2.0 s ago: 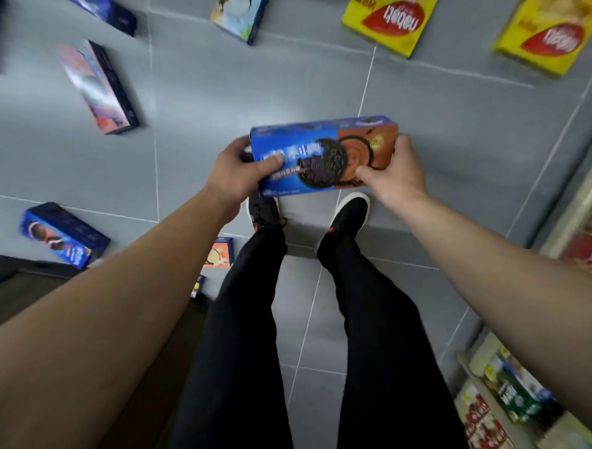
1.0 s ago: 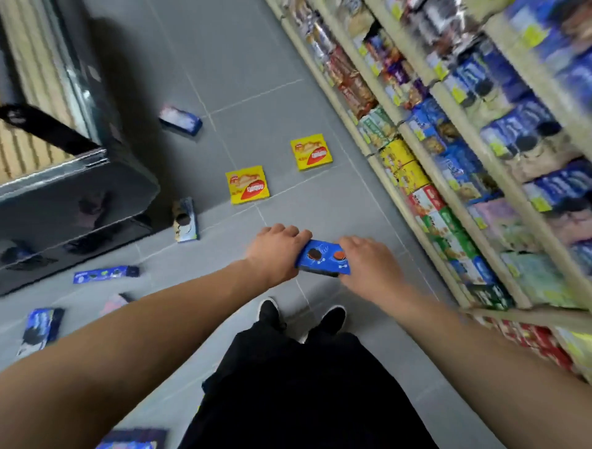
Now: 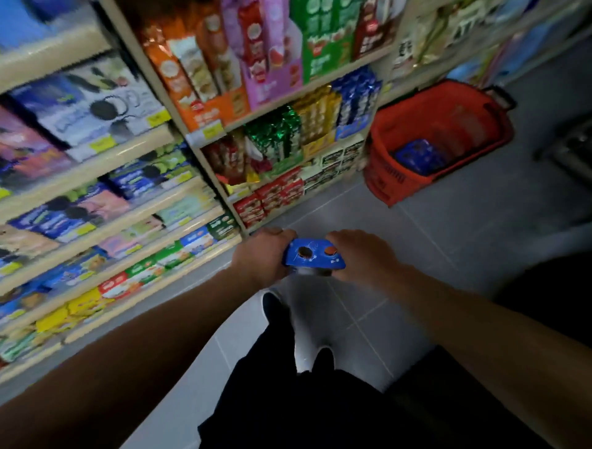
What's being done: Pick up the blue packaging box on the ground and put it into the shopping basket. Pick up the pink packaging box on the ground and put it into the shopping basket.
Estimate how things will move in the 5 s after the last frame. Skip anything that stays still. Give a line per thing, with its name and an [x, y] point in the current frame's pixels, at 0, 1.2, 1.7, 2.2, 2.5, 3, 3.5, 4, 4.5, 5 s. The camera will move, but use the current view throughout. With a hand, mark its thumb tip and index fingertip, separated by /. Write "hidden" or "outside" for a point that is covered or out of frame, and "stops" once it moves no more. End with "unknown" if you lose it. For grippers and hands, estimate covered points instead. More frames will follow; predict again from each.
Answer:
blue and brown chocolate Oreo box: [313, 256] [506, 124] [498, 91] [475, 107] [455, 128] [445, 156] [455, 137] hidden hidden hidden
left hand: [292, 268]/[296, 245] [484, 123]/[487, 116] [493, 88]/[480, 94] [469, 118]/[459, 109] [452, 137]/[441, 130] [445, 159]/[436, 157] [453, 139]/[438, 137] [483, 112]/[459, 116] [450, 199]/[417, 207] [390, 308]/[362, 339]
right hand: [329, 268]/[328, 238] [513, 136]/[518, 127] [511, 101]/[501, 91] [489, 110]/[477, 103] [468, 127]/[455, 123] [456, 157]/[444, 153] [469, 138]/[456, 135] [488, 112]/[467, 105] [450, 172]/[416, 167] [369, 254]/[329, 261]

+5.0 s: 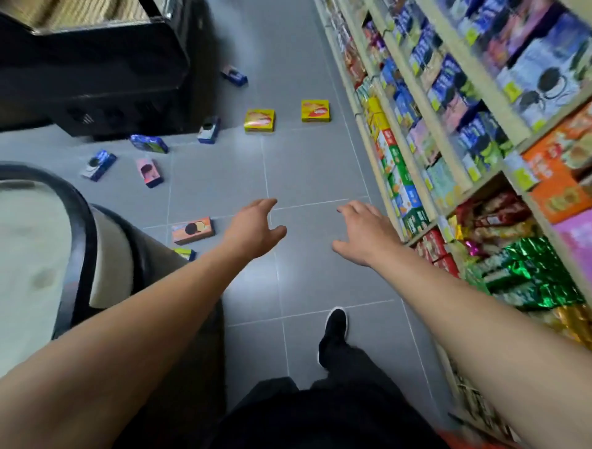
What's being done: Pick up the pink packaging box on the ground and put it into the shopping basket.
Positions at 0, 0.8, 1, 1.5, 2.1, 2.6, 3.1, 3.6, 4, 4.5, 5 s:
peach-pink Oreo box: [192, 231] [192, 231] [192, 231] [192, 231] [192, 231] [190, 230] [182, 196] [161, 142] [165, 128] [214, 182] [367, 269]
left hand: [283, 224]/[273, 196] [200, 159]/[187, 151] [182, 156]/[171, 154] [173, 161]/[158, 161] [192, 216]/[183, 223] [200, 230]/[198, 234] [191, 202]/[190, 205] [163, 148]/[144, 148] [176, 137]/[162, 144] [229, 178]/[225, 200] [375, 259]/[389, 284]
right hand: [333, 242]/[340, 208] [236, 139]/[231, 125] [212, 133]/[207, 124] [196, 141]/[190, 139] [203, 204]/[199, 203] [204, 225]/[205, 223] [187, 195]/[191, 197] [176, 140]/[171, 137] [173, 118]/[162, 123] [218, 169]/[203, 189] [353, 254]/[360, 286]

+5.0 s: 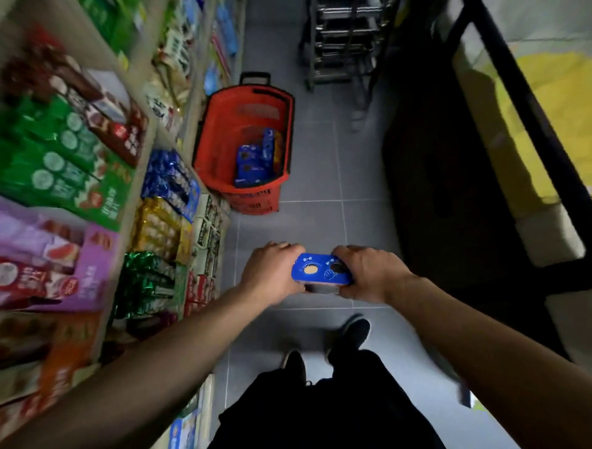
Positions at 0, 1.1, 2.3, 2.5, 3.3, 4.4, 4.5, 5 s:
peach-pink Oreo box: [322, 271] [252, 102] [254, 137] [254, 139] [244, 84] hidden hidden hidden
left hand: [306, 287]/[299, 262] [251, 127]/[243, 123] [260, 149]/[252, 151] [259, 149]/[251, 150] [254, 123]/[244, 133] [307, 318]/[302, 355] [308, 346]/[306, 385] outside
right hand: [332, 290]/[331, 258] [266, 113]/[258, 106] [263, 138]/[249, 138] [266, 140]/[250, 139] [251, 114]/[235, 114] [280, 294]/[259, 326] [279, 322]/[260, 358] outside

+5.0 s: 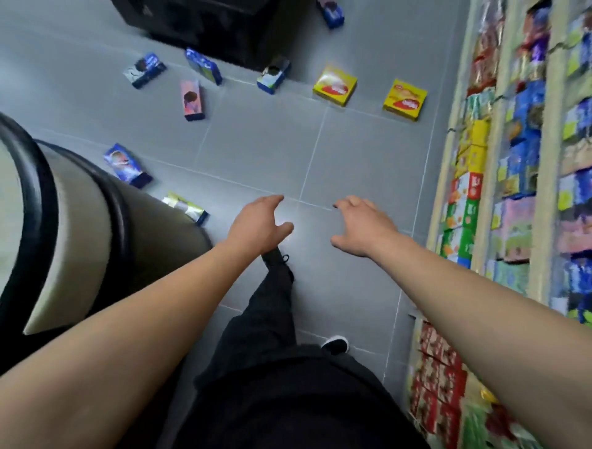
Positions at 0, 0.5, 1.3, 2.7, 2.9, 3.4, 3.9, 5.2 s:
pink and purple blueberry Oreo box: [191, 99] [191, 99] [191, 99] [188, 94] [184, 87] [140, 24] outside [277, 127]
left hand: [288, 222]/[279, 193] [198, 89]/[185, 73] [147, 10]/[134, 12] [188, 100]/[186, 103] [186, 94]/[183, 95] [125, 29]/[107, 32] outside [288, 117]/[298, 147]
right hand: [334, 236]/[337, 203] [255, 92]/[254, 71] [192, 5]/[190, 1] [193, 96]/[198, 100] [183, 83]/[196, 89] [144, 16]/[144, 15] outside [275, 104]/[264, 135]

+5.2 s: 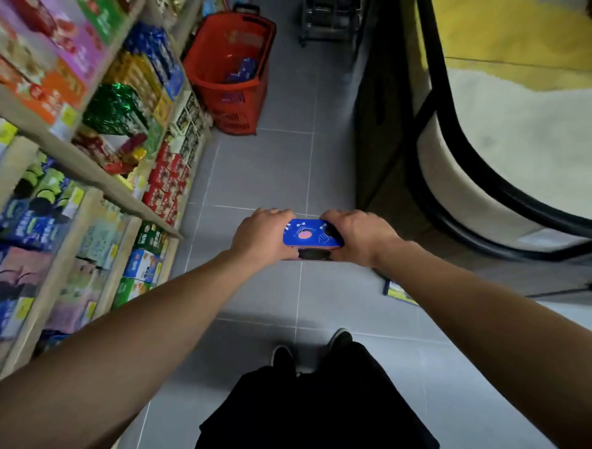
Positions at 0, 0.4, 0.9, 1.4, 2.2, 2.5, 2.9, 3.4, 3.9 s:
pink and purple blueberry Oreo box: [312, 238] [261, 141] [238, 47] outside outside outside outside [228, 14] [226, 54]
left hand: [304, 254]/[290, 228] [256, 168]/[245, 145] [234, 80]/[225, 69] [217, 21]/[212, 10] outside outside outside [233, 35]/[221, 33] [227, 66]/[217, 65]
right hand: [318, 254]/[320, 224] [278, 162]/[272, 140] [255, 68]/[247, 55] [233, 11]/[232, 3] outside outside outside [238, 24]/[225, 24] [233, 59]/[222, 59]

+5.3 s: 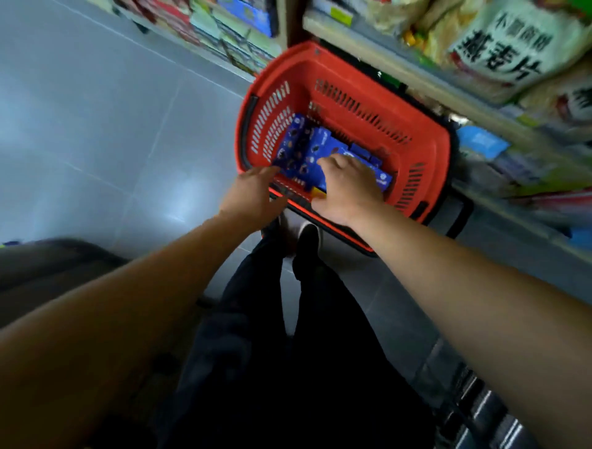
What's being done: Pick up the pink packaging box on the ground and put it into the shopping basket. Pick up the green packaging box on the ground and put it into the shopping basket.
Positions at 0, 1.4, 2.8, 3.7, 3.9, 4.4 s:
left hand: [285, 198]/[278, 171] outside outside outside outside outside
right hand: [314, 200]/[322, 163] outside outside outside outside outside

